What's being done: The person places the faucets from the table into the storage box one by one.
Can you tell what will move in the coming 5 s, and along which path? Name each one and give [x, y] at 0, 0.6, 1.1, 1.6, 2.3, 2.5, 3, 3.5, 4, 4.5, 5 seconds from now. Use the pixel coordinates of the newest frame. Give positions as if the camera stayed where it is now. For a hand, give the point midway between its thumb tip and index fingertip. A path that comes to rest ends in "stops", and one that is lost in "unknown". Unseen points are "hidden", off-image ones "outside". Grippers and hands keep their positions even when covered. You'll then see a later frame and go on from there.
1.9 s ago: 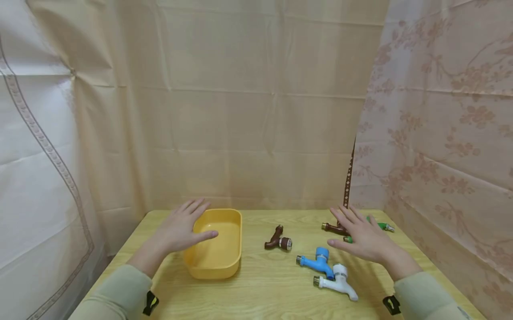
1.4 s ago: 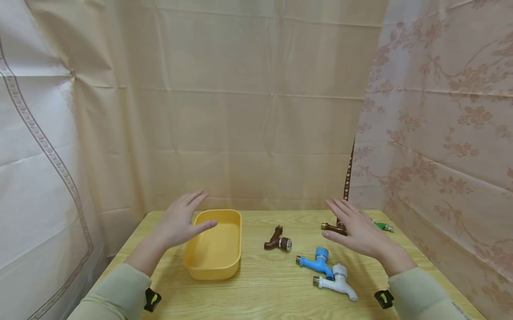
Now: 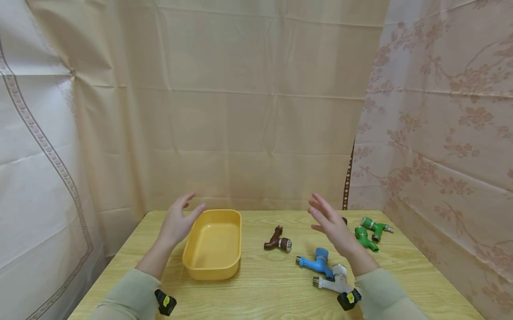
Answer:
yellow plastic storage box: [214, 244] [214, 244] [214, 244] [214, 244] [214, 245] [214, 244] [216, 246] [223, 249] [227, 253] [229, 257] [229, 261]
left hand: [201, 198] [194, 204] [193, 213] [193, 221] [193, 230] [193, 231] [194, 233] [200, 237] [204, 239] [205, 243] [205, 246]
right hand: [313, 201] [304, 204] [294, 210] [286, 219] [275, 226] [274, 226] [276, 226] [281, 228] [286, 229] [289, 232] [295, 233]

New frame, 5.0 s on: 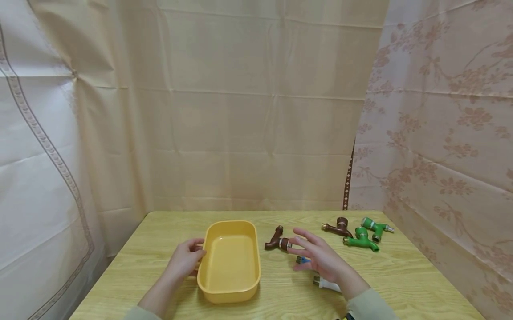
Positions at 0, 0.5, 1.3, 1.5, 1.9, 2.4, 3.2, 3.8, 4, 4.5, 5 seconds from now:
right hand: [295, 233] [297, 230] [313, 215] [317, 216] [321, 225] [325, 241] [332, 261] [333, 270] [333, 272] [333, 276] [333, 277]

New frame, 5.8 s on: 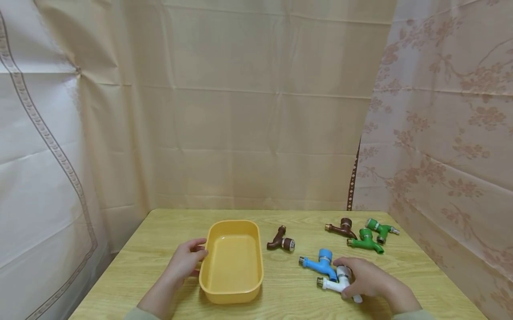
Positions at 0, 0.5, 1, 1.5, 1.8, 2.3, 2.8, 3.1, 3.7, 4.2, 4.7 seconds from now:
white faucet: [342, 284] [345, 282] [346, 278] [344, 268] [339, 258] [330, 243] [316, 235] [306, 233] [283, 239] [264, 244] [255, 250]
right hand: [336, 279] [339, 277] [340, 272] [339, 262] [335, 252] [325, 238] [312, 229] [301, 227] [279, 232] [262, 237] [252, 242]

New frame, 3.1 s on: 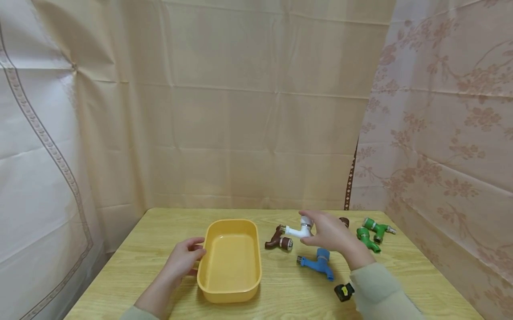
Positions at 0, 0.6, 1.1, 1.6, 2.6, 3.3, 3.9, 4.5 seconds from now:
white faucet: [305, 232] [281, 238] [263, 243] [253, 249] [239, 262] [237, 268] [239, 274] [239, 274]
right hand: [300, 226] [278, 231] [260, 236] [250, 241] [236, 255] [234, 259] [239, 249] [257, 235]

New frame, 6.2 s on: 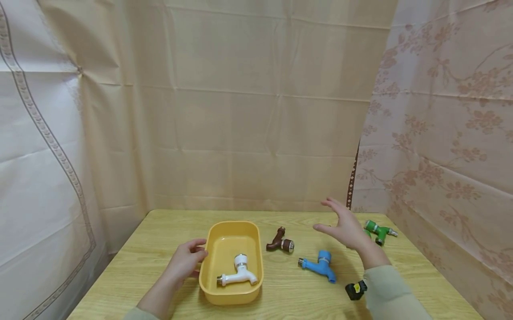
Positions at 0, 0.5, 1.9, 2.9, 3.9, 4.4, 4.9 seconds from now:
green faucet: [368, 236] [368, 236] [368, 236] [360, 243] [355, 252] stops
right hand: [318, 213] [331, 212] [355, 233] [357, 241] [358, 233] [356, 240] [353, 245]

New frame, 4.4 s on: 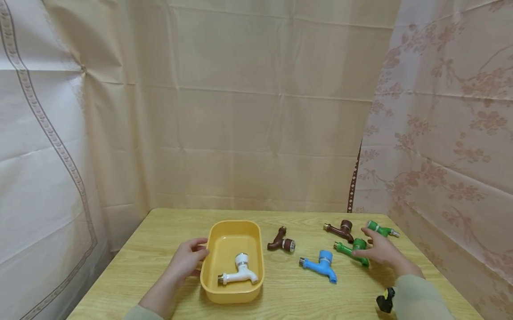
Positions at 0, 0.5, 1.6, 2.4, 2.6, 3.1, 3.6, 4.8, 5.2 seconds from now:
green faucet: [356, 252] [356, 251] [357, 251] [355, 246] [353, 243] [344, 238] [333, 233] [303, 229] [289, 228]
right hand: [357, 240] [354, 245] [355, 247] [355, 242] [352, 240] [343, 235] [332, 230] [301, 224] [288, 223]

